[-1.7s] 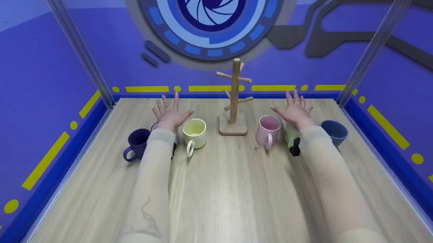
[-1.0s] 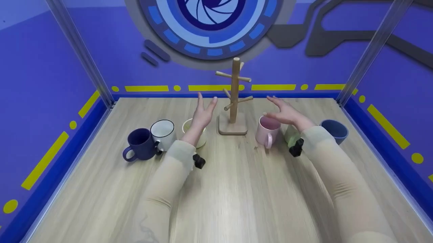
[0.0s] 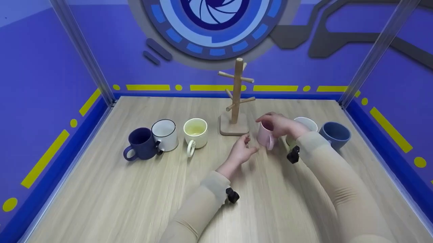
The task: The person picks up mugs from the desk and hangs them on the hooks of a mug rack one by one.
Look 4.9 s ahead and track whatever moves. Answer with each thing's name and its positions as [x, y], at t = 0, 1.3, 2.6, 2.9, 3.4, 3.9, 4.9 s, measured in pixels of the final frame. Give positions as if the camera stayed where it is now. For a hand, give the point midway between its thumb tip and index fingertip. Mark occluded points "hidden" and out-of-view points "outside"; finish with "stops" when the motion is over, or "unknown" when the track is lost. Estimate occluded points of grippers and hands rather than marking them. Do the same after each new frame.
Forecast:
pink mug: [267, 134] [261, 136] [236, 123] [234, 121] [238, 119] [237, 122] [232, 120]
left hand: [255, 143] [255, 139] [227, 120] [224, 118] [232, 109] [233, 109] [230, 105]
right hand: [267, 132] [268, 133] [245, 123] [242, 122] [240, 123] [251, 109] [254, 114]

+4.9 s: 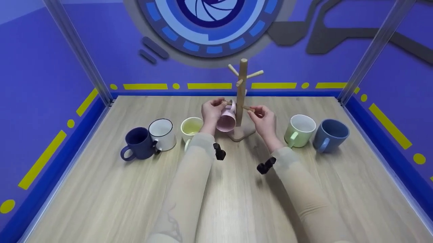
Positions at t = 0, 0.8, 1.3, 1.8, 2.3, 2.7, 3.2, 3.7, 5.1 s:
light green ribbed mug: [300, 130] [300, 130] [300, 130] [300, 130] [296, 133] [295, 133] [276, 133] [267, 134] [251, 127]
left hand: [227, 103] [235, 102] [247, 114] [250, 116] [249, 117] [249, 116] [248, 117] [254, 135] [247, 132]
right hand: [251, 112] [246, 117] [249, 119] [280, 114] [298, 129] [297, 131] [280, 133] [274, 131] [257, 121]

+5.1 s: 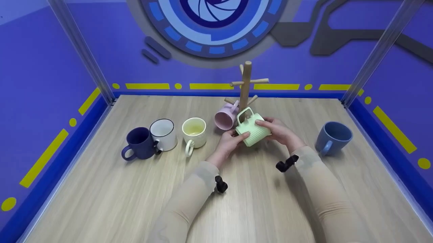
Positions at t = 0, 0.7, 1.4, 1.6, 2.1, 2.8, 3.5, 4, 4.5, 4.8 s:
light green ribbed mug: [253, 129] [252, 130] [253, 129] [253, 129] [244, 128] [236, 126] [227, 118] stops
left hand: [249, 134] [248, 120] [254, 118] [254, 118] [245, 116] [235, 109] [235, 106] [251, 117] stops
right hand: [259, 122] [255, 123] [259, 102] [256, 99] [260, 106] [258, 117] [251, 121] [252, 122] [267, 123] [296, 125]

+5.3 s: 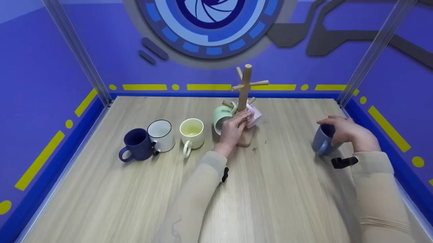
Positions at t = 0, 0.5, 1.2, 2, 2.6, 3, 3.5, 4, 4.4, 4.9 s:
steel blue mug: [325, 140] [324, 139] [283, 136] [263, 136] [255, 130] [253, 131] [248, 131] stops
left hand: [251, 120] [251, 120] [251, 119] [251, 128] [248, 138] [247, 138] [234, 141] [193, 141] [191, 154] [189, 147]
right hand: [329, 136] [326, 137] [294, 134] [275, 127] [265, 125] [262, 126] [259, 127] [258, 127] [257, 128] [258, 123]

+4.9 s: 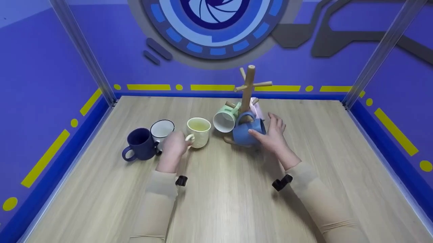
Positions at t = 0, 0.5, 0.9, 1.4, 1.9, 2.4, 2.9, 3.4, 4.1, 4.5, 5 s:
steel blue mug: [248, 132] [225, 132] stops
cream mug with ring handle: [198, 133] [205, 145] [215, 152] [220, 135] [230, 114] [234, 111] [235, 110] [239, 115] [235, 112] [232, 106] [232, 100]
left hand: [192, 147] [200, 139] [213, 143] [219, 119] [221, 115] [223, 112] [224, 106] [244, 91] [241, 88] [237, 83] [236, 78]
right hand: [261, 124] [229, 144] [222, 154] [230, 139] [240, 115] [242, 114] [241, 116] [251, 106] [262, 88] [257, 95] [245, 99]

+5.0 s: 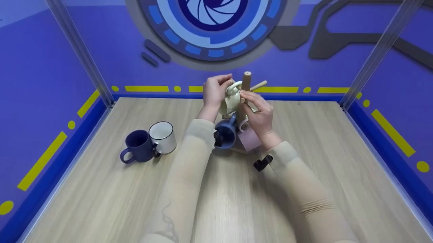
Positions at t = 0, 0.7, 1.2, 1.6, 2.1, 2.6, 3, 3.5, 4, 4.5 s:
white mug with black rim and handle: [162, 137] [162, 137] [162, 137] [162, 137] [164, 137] [168, 133] [179, 142] [189, 140] [204, 147] [213, 144]
left hand: [235, 80] [222, 94] [177, 131] [159, 147] [158, 152] [163, 138] [171, 131] [181, 129] [198, 134] [206, 130]
right hand: [244, 100] [243, 100] [244, 100] [244, 100] [244, 100] [243, 100] [244, 100] [243, 101] [211, 145] [221, 145]

